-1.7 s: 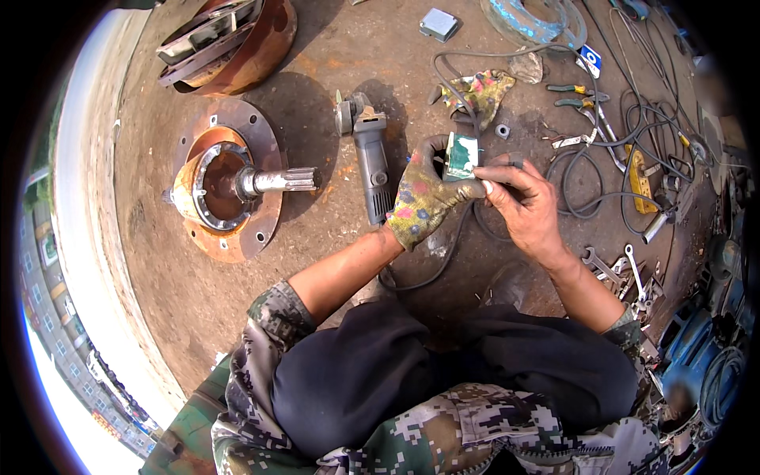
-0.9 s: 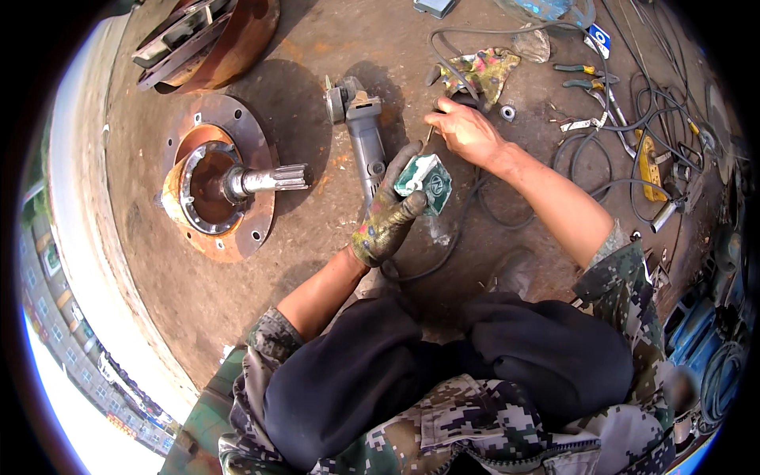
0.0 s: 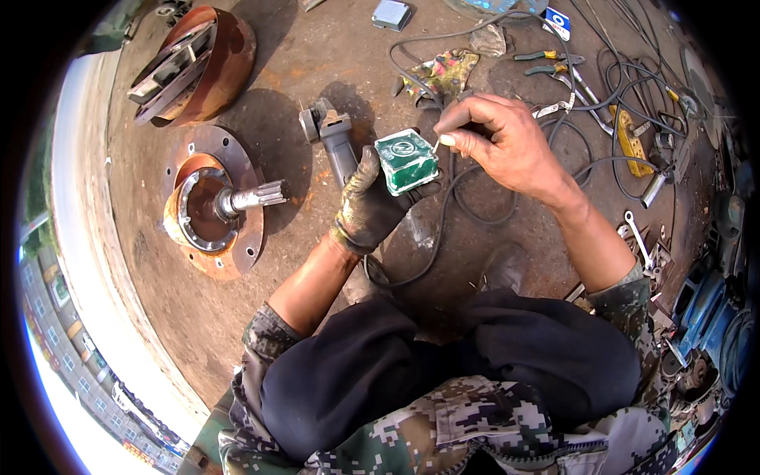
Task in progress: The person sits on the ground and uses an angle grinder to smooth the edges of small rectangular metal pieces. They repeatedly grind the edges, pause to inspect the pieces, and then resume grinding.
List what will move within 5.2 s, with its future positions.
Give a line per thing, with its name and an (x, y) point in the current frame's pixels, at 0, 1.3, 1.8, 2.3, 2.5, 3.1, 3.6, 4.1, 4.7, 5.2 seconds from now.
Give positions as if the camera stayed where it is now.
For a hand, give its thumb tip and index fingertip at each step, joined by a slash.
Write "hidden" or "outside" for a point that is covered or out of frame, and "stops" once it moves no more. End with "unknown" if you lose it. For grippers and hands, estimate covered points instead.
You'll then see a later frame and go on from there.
small green rectangular metal cover: (406, 162) (413, 139) (413, 138) (415, 139) (414, 140) (417, 140) (418, 143) (418, 143) (421, 143) (428, 142)
left hand: (362, 148)/(412, 138) (364, 120)/(423, 119) (361, 122)/(426, 115) (361, 123)/(428, 117) (361, 124)/(426, 118) (366, 124)/(432, 119) (370, 126)/(431, 126) (371, 125)/(428, 125) (452, 159)/(413, 116) (455, 163)/(425, 117)
right hand: (448, 141)/(445, 129) (448, 162)/(445, 128) (453, 155)/(442, 124) (456, 155)/(444, 124) (456, 157)/(445, 124) (457, 157)/(443, 124) (457, 159)/(446, 127) (456, 159)/(446, 127) (452, 181)/(450, 141) (455, 181)/(449, 137)

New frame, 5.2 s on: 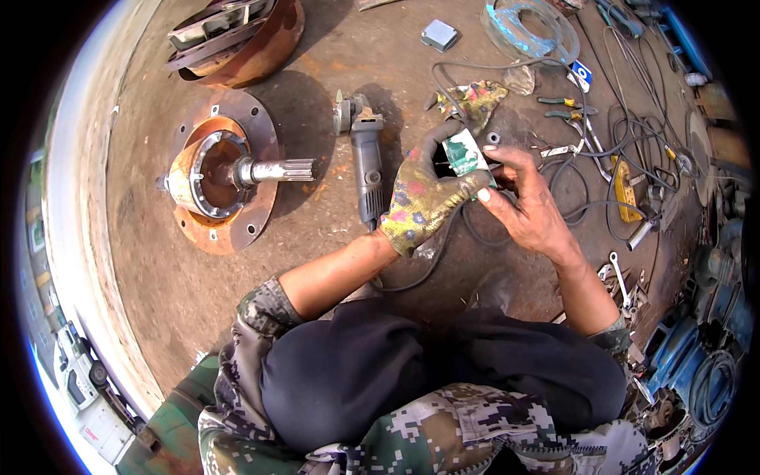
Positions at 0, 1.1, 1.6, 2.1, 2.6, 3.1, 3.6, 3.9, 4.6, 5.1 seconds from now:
small green rectangular metal cover: (465, 154) (465, 163) (464, 149) (467, 154) (466, 157) (463, 158) (460, 159) (462, 167) (452, 180) (452, 188)
left hand: (487, 177)/(465, 132) (480, 173)/(463, 141) (460, 141)/(473, 143) (459, 145)/(473, 146) (451, 140)/(474, 145) (448, 142)/(468, 146) (442, 143)/(466, 153) (440, 153)/(464, 149) (436, 164)/(457, 169) (448, 187)/(460, 183)
right hand: (484, 193)/(485, 153) (479, 193)/(478, 152) (487, 180)/(490, 163) (487, 179)/(491, 162) (485, 179)/(489, 161) (484, 180)/(486, 164) (472, 196)/(484, 163) (471, 196)/(491, 162) (477, 188)/(469, 182) (472, 197)/(469, 196)

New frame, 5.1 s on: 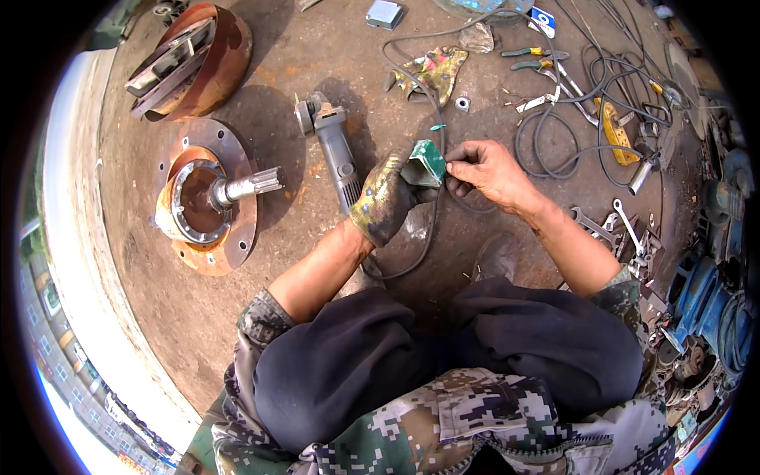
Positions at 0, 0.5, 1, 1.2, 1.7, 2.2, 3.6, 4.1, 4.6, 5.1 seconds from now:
small green rectangular metal cover: (424, 164) (421, 162) (418, 159) (410, 155) (402, 140) (400, 132) (396, 118) stops
gray corded angle grinder: (334, 145) (334, 145) (334, 145) (334, 145) (334, 145) (334, 145) (337, 145) (402, 187) (440, 237) (420, 256)
left hand: (418, 164)/(431, 157) (436, 178)/(432, 164) (410, 154)/(424, 154) (397, 147)/(416, 150) (401, 120)/(382, 130) (409, 131)/(383, 125) (342, 213)/(337, 210) (365, 231)/(361, 223) (415, 268)/(408, 279) (430, 249)/(436, 263)
right hand: (447, 168)/(444, 168) (447, 169)/(444, 168) (454, 158)/(457, 159) (455, 152)/(457, 154) (451, 162)/(451, 168) (446, 163)/(444, 170) (334, 172)/(367, 131) (428, 216)/(434, 191) (449, 278)/(471, 241) (420, 315)/(445, 272)

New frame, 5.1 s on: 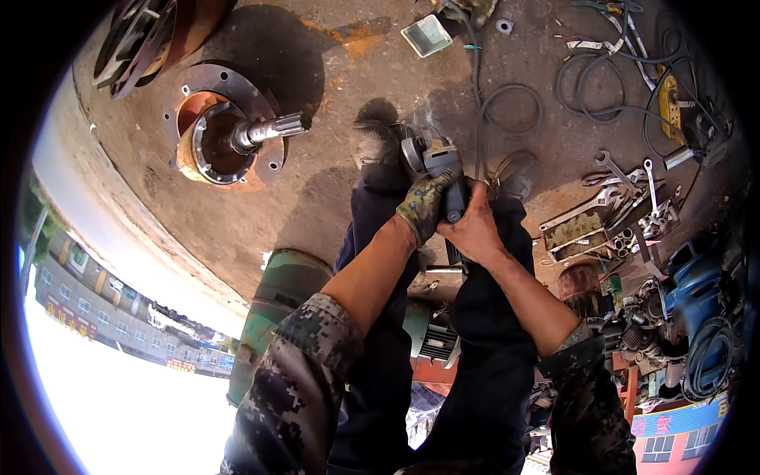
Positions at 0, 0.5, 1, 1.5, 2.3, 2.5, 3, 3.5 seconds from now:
gray corded angle grinder: (444, 178) (431, 198) (431, 198) (427, 185) (425, 180) stops
left hand: (454, 167)/(459, 176) (447, 180)/(446, 186) (444, 181)/(445, 188) (434, 179)/(440, 183) (431, 176)/(437, 180) (433, 170)/(436, 182) stops
right hand: (440, 224)/(467, 186) (423, 271)/(454, 206) (427, 278)/(453, 216) (411, 228)/(448, 189) (411, 220)/(445, 187) stops

